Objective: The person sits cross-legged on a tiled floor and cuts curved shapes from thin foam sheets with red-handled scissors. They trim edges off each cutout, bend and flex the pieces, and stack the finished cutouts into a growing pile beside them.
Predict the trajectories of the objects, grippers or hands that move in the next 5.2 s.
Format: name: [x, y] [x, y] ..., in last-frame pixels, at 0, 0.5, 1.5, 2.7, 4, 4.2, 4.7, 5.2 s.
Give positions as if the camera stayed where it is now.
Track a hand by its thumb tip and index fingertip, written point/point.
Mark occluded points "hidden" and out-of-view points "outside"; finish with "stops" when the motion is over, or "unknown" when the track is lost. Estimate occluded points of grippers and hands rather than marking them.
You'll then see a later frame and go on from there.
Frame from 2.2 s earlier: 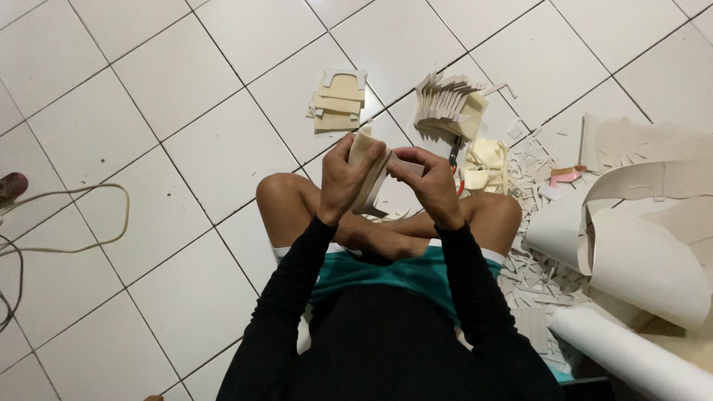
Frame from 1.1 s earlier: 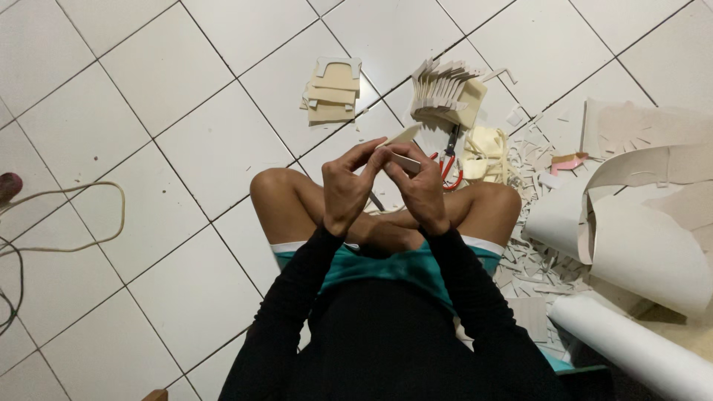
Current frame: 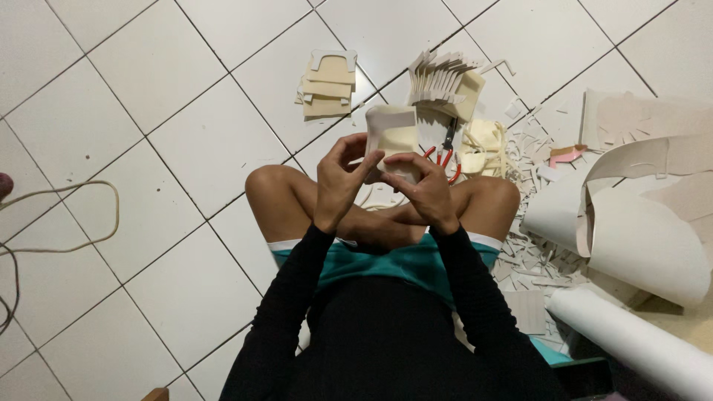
cream foam piece with cardboard frame: [392, 138] [416, 173] [451, 157] hidden hidden hidden hidden hidden
cream foam piece with cardboard frame: [332, 67] [332, 67] [332, 67] [342, 72] [293, 214] [304, 174] [354, 154] [342, 216]
left hand: [378, 153]/[370, 139] [402, 175]/[392, 169] [421, 167]/[424, 164] [341, 64]/[340, 49] [274, 220]/[286, 206] [263, 188]/[282, 175] [364, 192]/[318, 162] [342, 180]/[341, 183]
right hand: [384, 178]/[388, 164] [410, 168]/[410, 157] [436, 185]/[438, 175] [454, 162]/[458, 160] [283, 191]/[288, 192] [339, 145]/[303, 163] [391, 166]/[395, 161] [359, 179]/[355, 178]

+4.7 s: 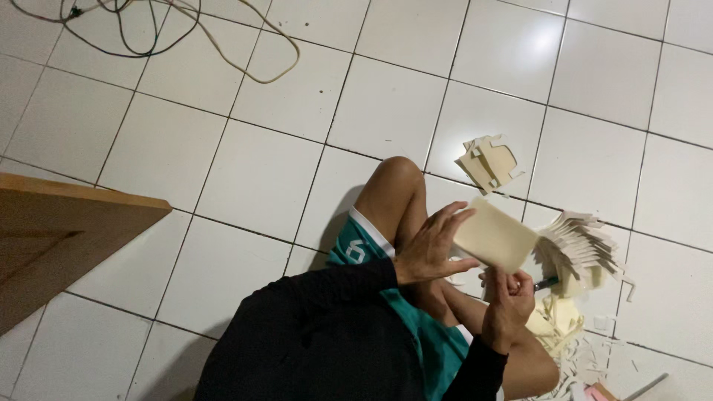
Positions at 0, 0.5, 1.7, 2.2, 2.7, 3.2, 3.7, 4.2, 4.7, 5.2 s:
cream foam piece with cardboard frame: [495, 235] [443, 265] [536, 272] [534, 296] [568, 261] [566, 257] [617, 333] hidden hidden hidden
cream foam piece with cardboard frame: [498, 160] [498, 160] [498, 160] [498, 160] [498, 160] [498, 160] [498, 160] [498, 160] [493, 189] [495, 291]
left hand: [472, 265]/[469, 212] [481, 246]/[463, 242] [526, 281]/[532, 251] [527, 266]/[532, 264] [497, 247]/[496, 247] [508, 253]/[504, 248] [502, 295]/[499, 280] [498, 201]/[501, 191] [515, 166]/[517, 156] [517, 283]/[523, 278]
right hand: [498, 267]/[502, 267] [476, 253]/[471, 247] [527, 277]/[520, 266] [482, 292]/[490, 284] [511, 262]/[523, 255] [495, 281]/[502, 271] [571, 324]/[574, 325] [607, 342]/[608, 343] unknown

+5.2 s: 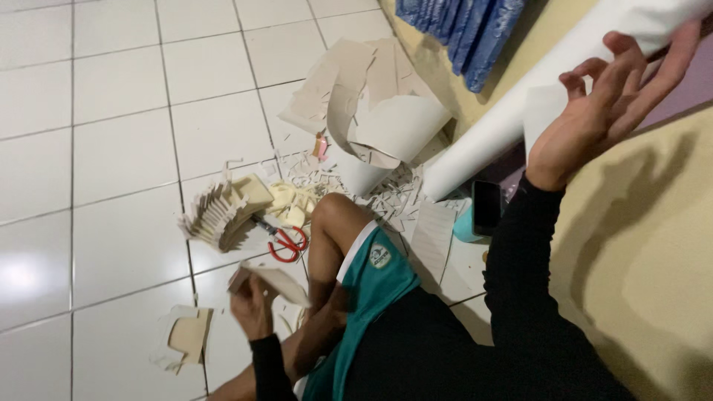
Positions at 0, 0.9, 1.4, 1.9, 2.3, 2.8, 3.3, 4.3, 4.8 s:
cream foam piece with cardboard frame: [271, 284] [275, 296] [242, 290] [226, 315] [254, 337] [262, 307] [262, 296] [261, 184] hidden
cream foam piece with cardboard frame: [184, 334] [184, 334] [184, 334] [184, 334] [184, 334] [184, 334] [184, 334] [184, 334] [171, 341]
left hand: [252, 275]/[247, 269] [259, 304]/[256, 293] [223, 323]/[227, 308] [234, 307]/[211, 316] [228, 313]/[237, 310] [235, 308]/[218, 309] [231, 303]/[232, 296] [257, 289]/[249, 293] [161, 328]/[153, 316]
right hand: [602, 70]/[659, 31] [255, 285]/[260, 283] [266, 238]/[241, 271] [258, 291]/[253, 288] [260, 302]/[249, 305] [264, 295]/[256, 294] [275, 316]/[277, 311] [257, 203]/[256, 197] [248, 193]/[253, 195]

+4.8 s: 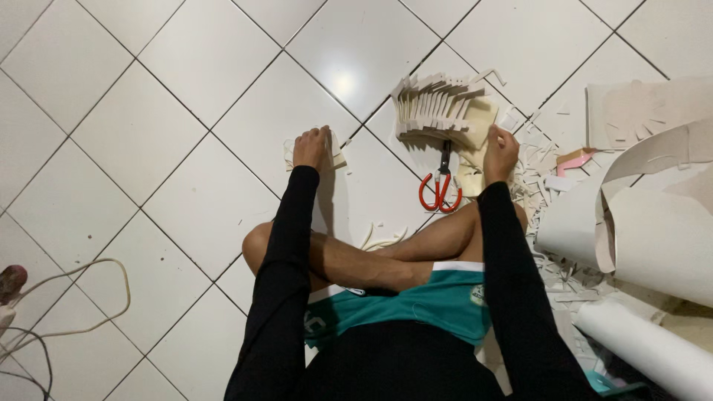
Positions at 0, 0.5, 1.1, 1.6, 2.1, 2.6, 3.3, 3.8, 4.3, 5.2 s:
cream foam piece with cardboard frame: [320, 153] [384, 205] [404, 230] [390, 199] [380, 234] [409, 244] [452, 179] [482, 118] hidden hidden
cream foam piece with cardboard frame: hidden [312, 153] [312, 153] [312, 153] [312, 153] [312, 153] [312, 153] [317, 149] [357, 172] [368, 254]
left hand: [322, 131]/[327, 117] [371, 176]/[365, 163] [373, 188]/[386, 192] [374, 207]/[341, 178] [391, 192]/[388, 192] [397, 204]/[385, 181] [408, 170]/[396, 154] [315, 140]/[305, 125] [352, 157]/[351, 135] [344, 222]/[361, 209]
right hand: [489, 120]/[487, 124] [381, 191]/[393, 166] [410, 179]/[399, 180] [423, 190]/[420, 176] [418, 209]/[405, 194] [409, 204]/[403, 193] [437, 201]/[435, 192] [461, 124]/[468, 119] [402, 178]/[418, 154] [389, 192]/[373, 202]

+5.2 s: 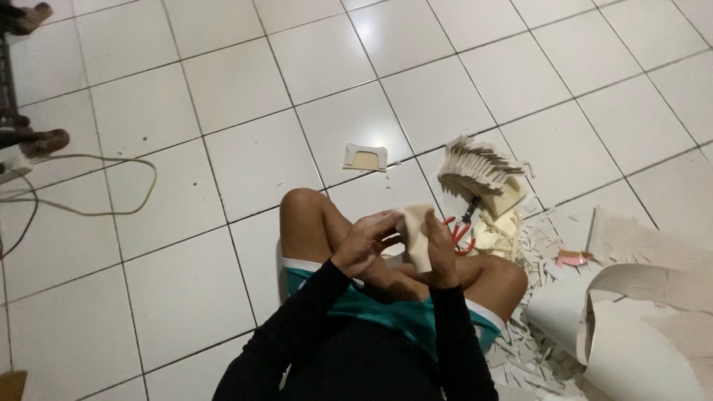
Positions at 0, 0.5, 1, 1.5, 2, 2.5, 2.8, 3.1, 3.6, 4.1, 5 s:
cream foam piece with cardboard frame: [416, 234] [398, 225] [368, 213] [222, 194] [175, 234] [216, 229] [253, 220] [311, 204] [354, 188] [391, 173] [403, 229]
large folded cream foam sheet: hidden hidden hidden outside outside outside [41, 384] [153, 180] [350, 30] [364, 59] [364, 59]
left hand: [391, 215]/[405, 215] [374, 232]/[382, 224] [317, 230]/[314, 212] outside outside outside [37, 275]/outside [255, 208]/[234, 217] [350, 109]/[347, 117] [395, 206]/[385, 176] [418, 203]/[410, 211]
right hand: [432, 212]/[409, 220] [421, 232]/[423, 216] [397, 206]/[391, 205] [259, 186]/[244, 181] [204, 231]/[199, 235] [226, 245]/[230, 252] [247, 233]/[244, 230] [297, 172]/[265, 179] [405, 56]/[390, 55] [399, 203]/[400, 209] [422, 225]/[413, 223]

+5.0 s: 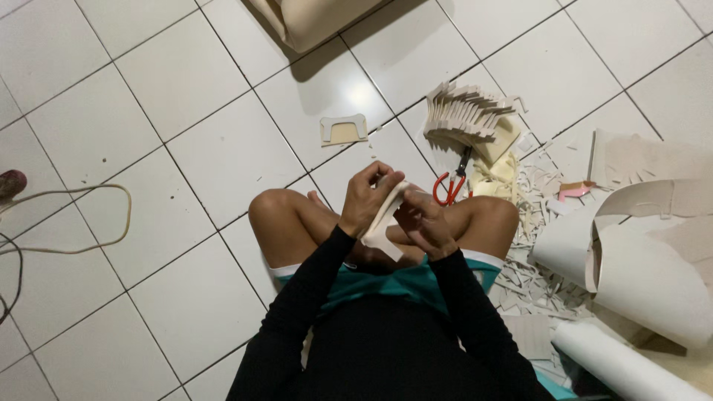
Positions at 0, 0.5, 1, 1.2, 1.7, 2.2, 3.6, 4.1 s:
cream foam piece with cardboard frame: [387, 216] [400, 190] [431, 169] [441, 173] [534, 148] hidden hidden hidden
cream foam piece with cardboard frame: [343, 130] [343, 130] [343, 130] [343, 130] [343, 130] [355, 140] [404, 146] [395, 172]
left hand: [401, 174]/[395, 182] [397, 171]/[394, 165] [402, 192]/[396, 178] [413, 190]/[415, 188] [386, 160]/[376, 148] [354, 141]/[362, 125] [368, 166]/[374, 154] [407, 161]/[395, 167]
right hand: [410, 194]/[400, 193] [400, 180]/[401, 170] [410, 183]/[413, 181] [419, 195]/[423, 187] [518, 151]/[524, 149] [519, 153]/[515, 156] [426, 177]/[417, 162] [417, 183]/[415, 171]

